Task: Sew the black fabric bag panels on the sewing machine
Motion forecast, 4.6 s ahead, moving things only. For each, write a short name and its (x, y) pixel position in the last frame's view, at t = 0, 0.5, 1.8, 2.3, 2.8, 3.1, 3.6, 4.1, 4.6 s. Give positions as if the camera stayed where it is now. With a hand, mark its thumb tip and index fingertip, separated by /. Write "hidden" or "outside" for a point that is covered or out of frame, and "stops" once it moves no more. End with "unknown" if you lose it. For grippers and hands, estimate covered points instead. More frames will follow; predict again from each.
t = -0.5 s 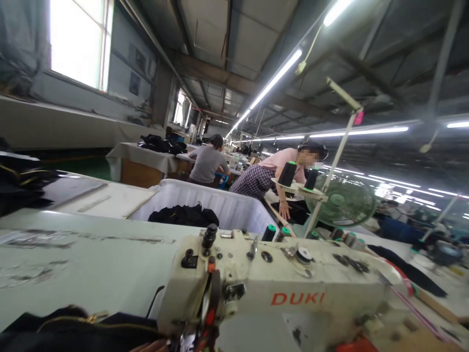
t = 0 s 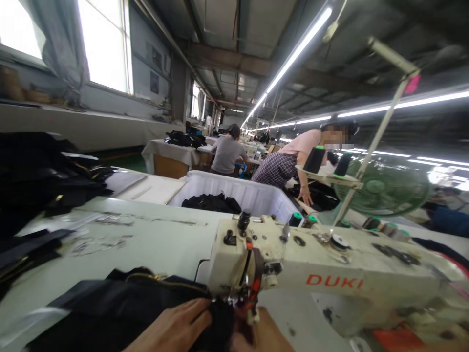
black fabric bag panel with gold zipper: (136, 315) (125, 341) (122, 343) (125, 342) (128, 335) (134, 325) (136, 323) (137, 332) (136, 332)
left hand: (192, 349)/(211, 324) (195, 335)/(206, 345) outside/(223, 334) outside/(224, 335) outside/(223, 341) outside/(221, 342) (195, 341)/(224, 330) (195, 344)/(224, 339) outside/(222, 336)
right hand: (233, 325)/(232, 319) (227, 315)/(230, 331) outside/(213, 334) (233, 337)/(220, 327) (225, 340)/(216, 321) (221, 348)/(215, 323) (223, 343)/(216, 315) (233, 344)/(217, 326) (238, 345)/(217, 326)

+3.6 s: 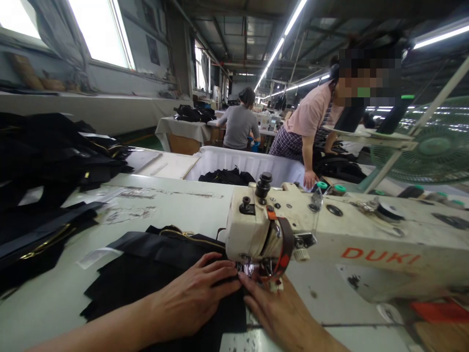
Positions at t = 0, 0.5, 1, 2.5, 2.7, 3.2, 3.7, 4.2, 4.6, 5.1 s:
black fabric bag panel with gold zipper: (167, 278) (168, 285) (168, 285) (166, 298) (167, 300) (161, 303) (164, 287) (171, 260) (173, 250) (143, 295)
left hand: (221, 295)/(247, 289) (221, 298)/(248, 296) (231, 323)/(246, 293) (238, 331)/(250, 317) (232, 331)/(251, 313) (236, 328)/(249, 322) (233, 323)/(247, 324) (235, 286)/(244, 293) (233, 270)/(237, 276) (215, 285)/(232, 264)
right hand: (246, 298)/(238, 275) (256, 299)/(240, 284) (261, 299)/(241, 284) outside/(231, 342) outside/(236, 341) (263, 317)/(252, 310) (262, 301)/(239, 282) (265, 303)/(240, 279) (263, 298)/(241, 279) (264, 298)/(246, 283)

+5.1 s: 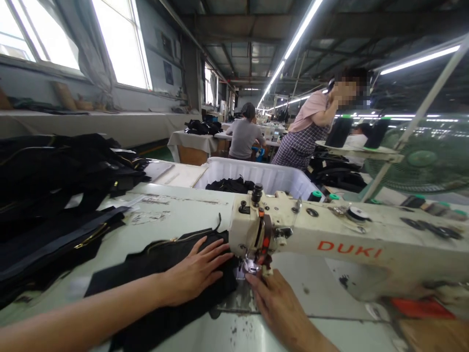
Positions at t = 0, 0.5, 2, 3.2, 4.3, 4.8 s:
black fabric bag panel with gold zipper: (165, 279) (193, 308) (192, 302) (198, 295) (191, 351) outside
left hand: (220, 276)/(235, 259) (234, 293)/(245, 291) (229, 309)/(246, 300) (231, 289)/(244, 274) outside outside
right hand: (262, 290)/(247, 276) (254, 323)/(243, 302) (251, 320)/(241, 297) (260, 285)/(242, 269) outside outside

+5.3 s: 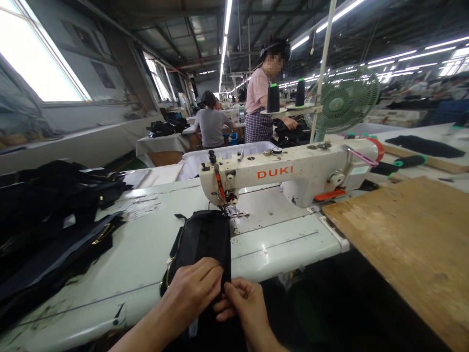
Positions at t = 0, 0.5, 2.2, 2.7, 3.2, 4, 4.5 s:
black fabric bag panel with gold zipper: (199, 259) (200, 262) (199, 237) (198, 228) (198, 222) (198, 215) (195, 207)
left hand: (219, 275)/(225, 277) (225, 295)/(233, 287) (215, 247)/(225, 234) (216, 240)/(224, 227) (216, 234)/(224, 221) (217, 227)/(225, 226) (212, 215)/(222, 213)

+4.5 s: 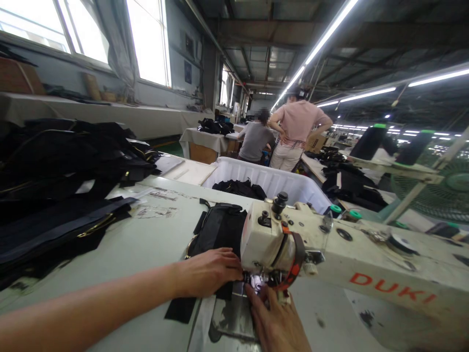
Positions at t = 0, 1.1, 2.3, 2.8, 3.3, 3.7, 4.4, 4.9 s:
black fabric bag panel with gold zipper: (214, 246) (182, 317) (188, 315) (178, 310) (184, 294) (186, 292) (185, 305) (189, 312)
left hand: (234, 278)/(249, 283) (219, 320)/(224, 304) outside/(264, 349) outside/(262, 331) outside/(258, 303) (233, 349)/(258, 302) outside/(242, 320) outside
right hand: (262, 306)/(247, 285) outside outside (261, 330)/(249, 309) (254, 313)/(242, 289) (254, 314)/(242, 290) outside/(261, 339) outside/(236, 348)

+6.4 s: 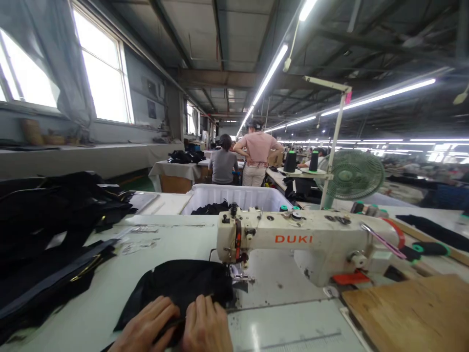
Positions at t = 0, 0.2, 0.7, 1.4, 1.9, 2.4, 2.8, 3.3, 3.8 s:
black fabric bag panel with gold zipper: (180, 293) (181, 287) (179, 266) (187, 294) (187, 289) (192, 279) (194, 277) (192, 278) (187, 283)
right hand: (197, 312)/(191, 311) (207, 300)/(197, 301) (219, 287)/(223, 300) (227, 333)/(228, 332) (222, 311)/(221, 296) (223, 294)/(223, 298) (223, 297)/(224, 300) (229, 300)/(234, 303) (231, 301)/(229, 313)

